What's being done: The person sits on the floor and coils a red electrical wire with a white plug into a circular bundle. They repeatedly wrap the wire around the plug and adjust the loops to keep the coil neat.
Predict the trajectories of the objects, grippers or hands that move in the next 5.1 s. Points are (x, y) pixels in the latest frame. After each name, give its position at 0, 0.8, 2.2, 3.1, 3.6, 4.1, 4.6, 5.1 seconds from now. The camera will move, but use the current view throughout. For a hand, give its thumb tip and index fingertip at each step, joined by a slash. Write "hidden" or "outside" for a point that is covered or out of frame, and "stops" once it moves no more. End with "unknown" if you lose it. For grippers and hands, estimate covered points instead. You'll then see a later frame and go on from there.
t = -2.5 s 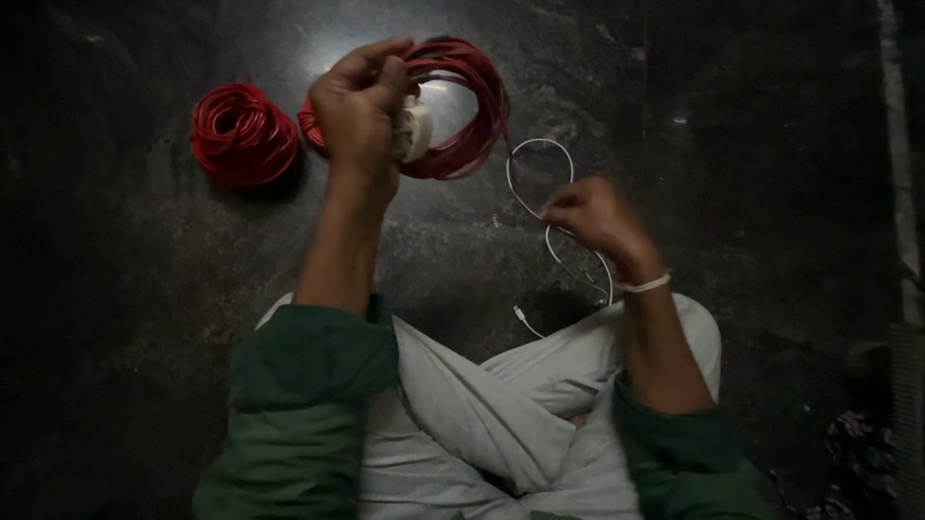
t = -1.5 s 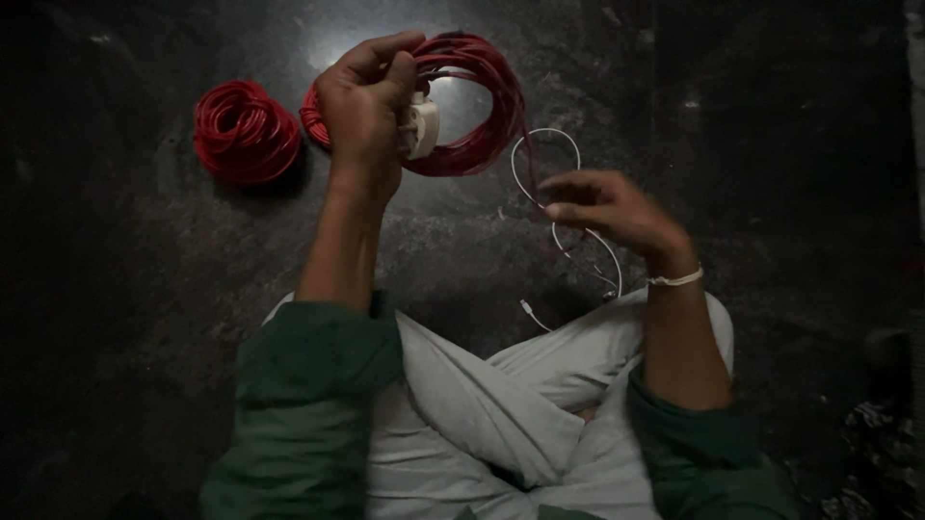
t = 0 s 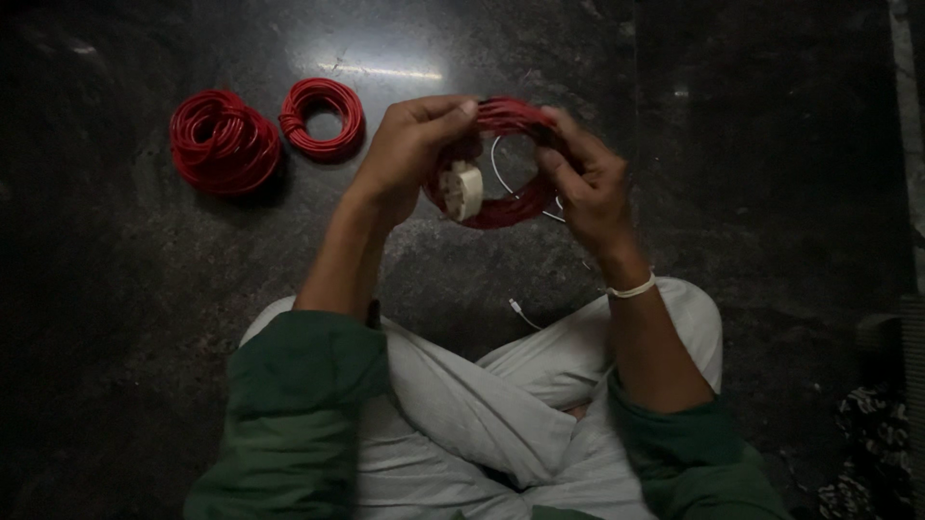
red wire coil with white plug: (494, 163) (495, 198) (466, 169) (428, 151) (438, 162) (481, 178) (490, 198) (493, 212)
left hand: (470, 109)/(488, 108) (495, 157)/(503, 144) (469, 144)/(481, 135) (433, 132)/(443, 118) (442, 141)/(453, 127) (464, 143)/(483, 135) (476, 129)/(488, 148) (493, 146)/(496, 167)
right hand: (545, 150)/(544, 107) (525, 178)/(517, 141) (566, 173)/(547, 155) (553, 191)/(527, 174) (533, 195)/(519, 176) (497, 185)/(513, 122) (523, 151)/(512, 128) (517, 164)/(501, 150)

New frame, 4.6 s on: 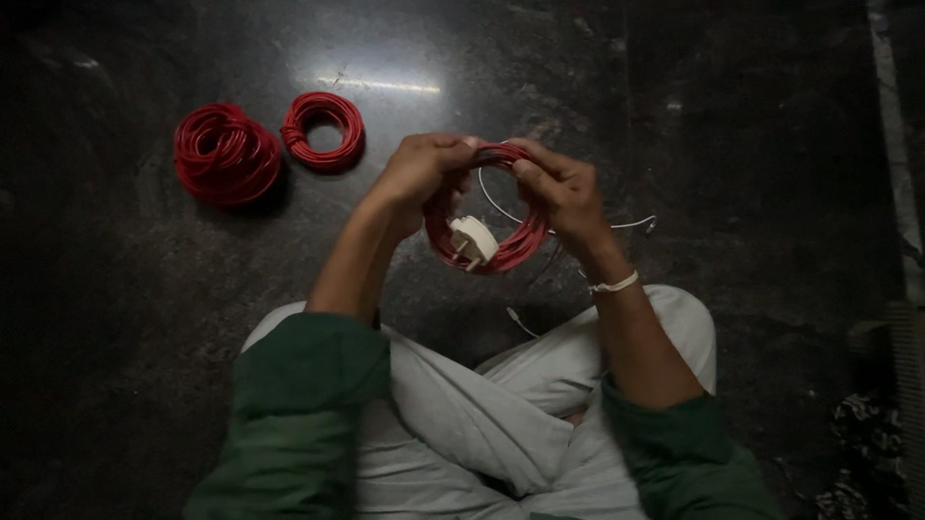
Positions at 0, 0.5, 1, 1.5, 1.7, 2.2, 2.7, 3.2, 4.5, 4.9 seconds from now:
red wire coil with white plug: (486, 208) (489, 222) (484, 224) (482, 225) (479, 222) (442, 197) (420, 192) (409, 183) (411, 167) (426, 178)
left hand: (472, 141)/(484, 159) (488, 158)/(492, 177) (485, 159)/(492, 171) (487, 163)/(488, 182) (487, 159)/(488, 172) (432, 133)/(442, 135) (410, 130)/(418, 129) (396, 121)/(406, 116) (379, 100)/(394, 97) (407, 116)/(418, 110)
right hand: (518, 162)/(507, 140) (512, 174)/(497, 162) (505, 178)/(489, 161) (507, 180)/(491, 163) (503, 179)/(488, 157) (523, 183)/(511, 158) (543, 188)/(530, 175) (524, 201)/(517, 189) (513, 202)/(502, 199) (505, 190)/(505, 164)

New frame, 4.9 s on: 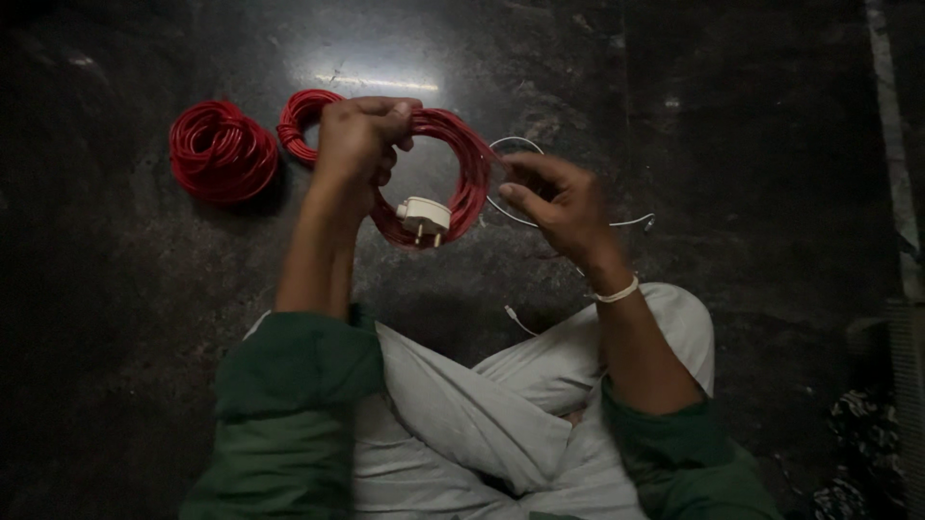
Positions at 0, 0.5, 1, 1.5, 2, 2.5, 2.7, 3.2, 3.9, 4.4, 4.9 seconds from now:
red wire coil with white plug: (426, 176) (438, 180) (446, 173) (465, 177) (468, 188) (471, 190) (468, 183) (434, 168) (405, 140) (408, 138) (376, 109)
left hand: (406, 113)/(417, 107) (406, 115)/(424, 109) (405, 105)/(425, 105) (436, 107)/(452, 106) (464, 143)/(465, 105) (463, 137)/(459, 121) (456, 124)/(458, 108) (412, 102)/(422, 92) (361, 71)/(368, 53) (361, 69)/(369, 52) (308, 47)/(326, 34)
right hand: (506, 189)/(505, 162) (516, 172)/(506, 142) (496, 192)/(507, 135) (505, 180)/(509, 130) (506, 182)/(500, 145) (507, 181)/(501, 141) (510, 175)/(504, 139) (520, 203)/(501, 192) (540, 197)/(527, 184) (520, 214)/(504, 202) (540, 190)/(529, 183)

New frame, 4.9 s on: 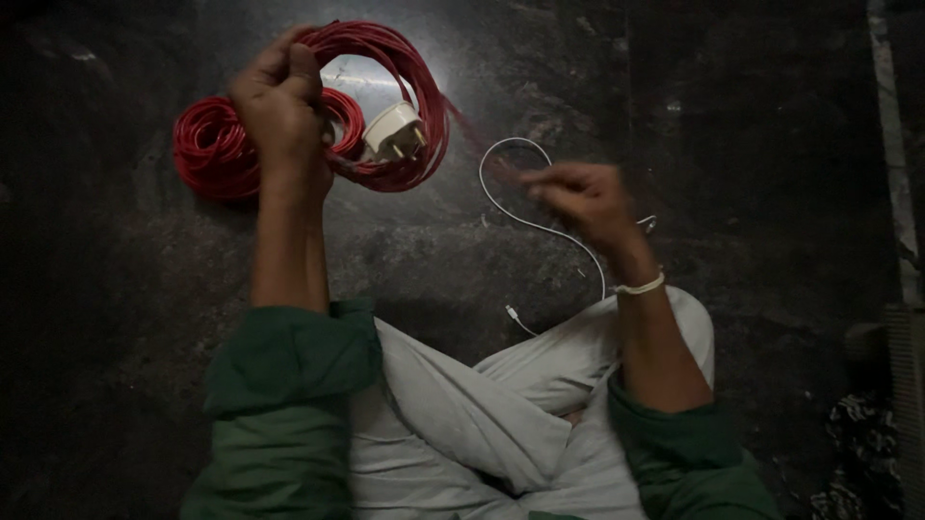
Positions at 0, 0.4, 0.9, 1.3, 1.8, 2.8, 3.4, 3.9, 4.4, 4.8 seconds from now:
red wire coil with white plug: (373, 107) (366, 114) (360, 110) (352, 106) (380, 125) (476, 194) (495, 186) (493, 214) (491, 222) (487, 205)
left hand: (304, 44)/(322, 32) (305, 52)/(311, 35) (289, 38)/(305, 24) (280, 40)/(295, 26) (324, 52)/(336, 38) (466, 126)/(477, 110) (481, 120)/(490, 99) (502, 159)/(504, 139) (493, 171)/(503, 167) (474, 149)/(490, 146)
right hand: (538, 187)/(527, 180) (572, 161)/(568, 155) (537, 207)/(531, 196) (552, 195)/(549, 188) (559, 195)/(549, 174) (541, 162)/(513, 135) (533, 158)/(524, 122) (519, 181)/(506, 155) (508, 190)/(495, 160) (518, 193)/(509, 149)

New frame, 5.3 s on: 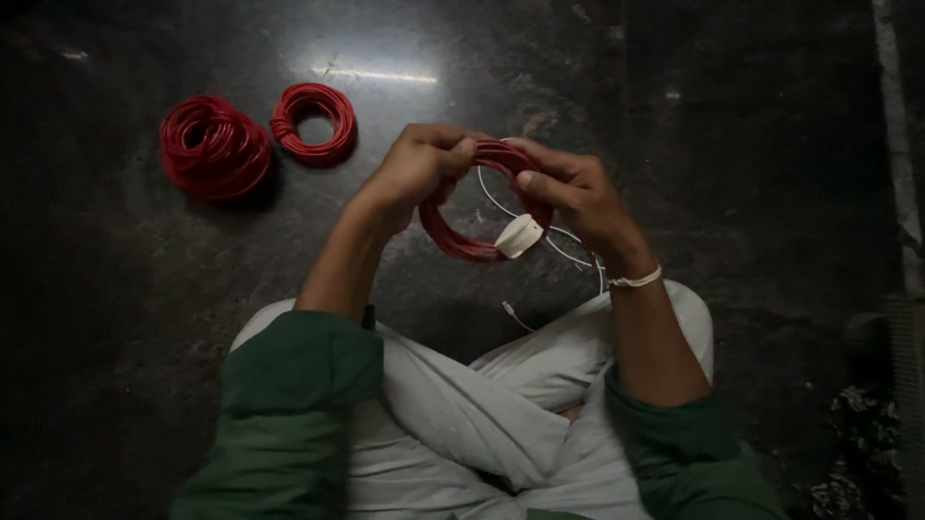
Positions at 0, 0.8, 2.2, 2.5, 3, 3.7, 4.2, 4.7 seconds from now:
red wire coil with white plug: (486, 199) (482, 191) (484, 209) (465, 187) (448, 175) (460, 196) (468, 192) (472, 215)
left hand: (471, 143)/(490, 147) (465, 143)/(485, 141) (485, 148)/(490, 162) (446, 121)/(464, 134) (425, 112)/(445, 116) (460, 136)/(476, 143) (458, 125)/(475, 135) (498, 191)/(516, 154)
right hand: (522, 179)/(507, 147) (516, 167)/(505, 133) (505, 183)/(492, 146) (532, 165)/(513, 136) (581, 178)/(546, 154) (530, 168)/(513, 141) (513, 170)/(505, 136) (501, 189)/(485, 164)

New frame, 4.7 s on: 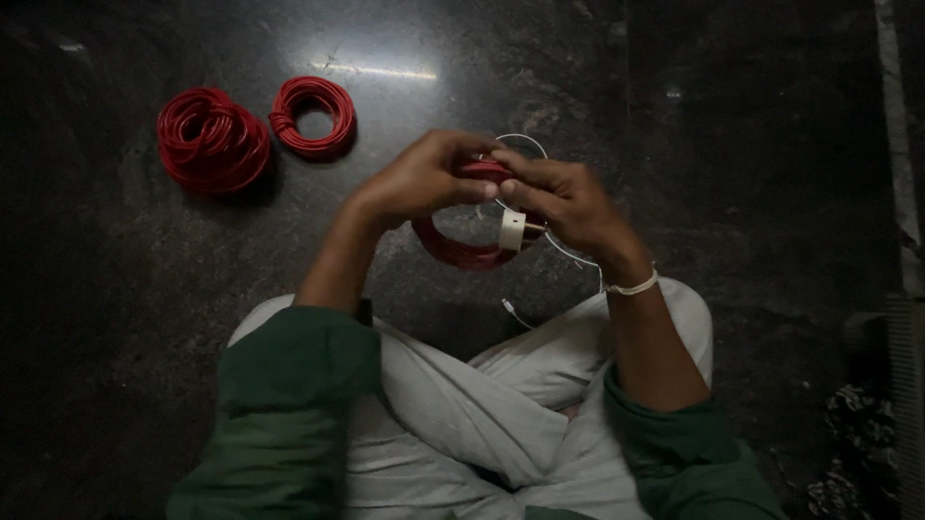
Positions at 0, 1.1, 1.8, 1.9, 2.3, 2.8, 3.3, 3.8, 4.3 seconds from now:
red wire coil with white plug: (476, 214) (481, 216) (480, 200) (476, 198) (483, 208) (486, 199) (468, 162) (483, 165) (463, 162)
left hand: (502, 190)/(520, 153) (494, 170)/(494, 185) (471, 148)/(484, 160) (470, 150)/(485, 159) (497, 169)/(506, 167) (491, 150)/(501, 148) (450, 108)/(458, 103) (460, 118)/(469, 114) (419, 98)/(446, 101)
right hand: (505, 188)/(489, 162) (515, 180)/(495, 159) (549, 177)/(527, 156) (549, 174)/(532, 153) (541, 182)/(523, 170) (524, 172)/(514, 158) (459, 210)/(462, 181) (492, 179)/(506, 202) (516, 145)/(505, 127)

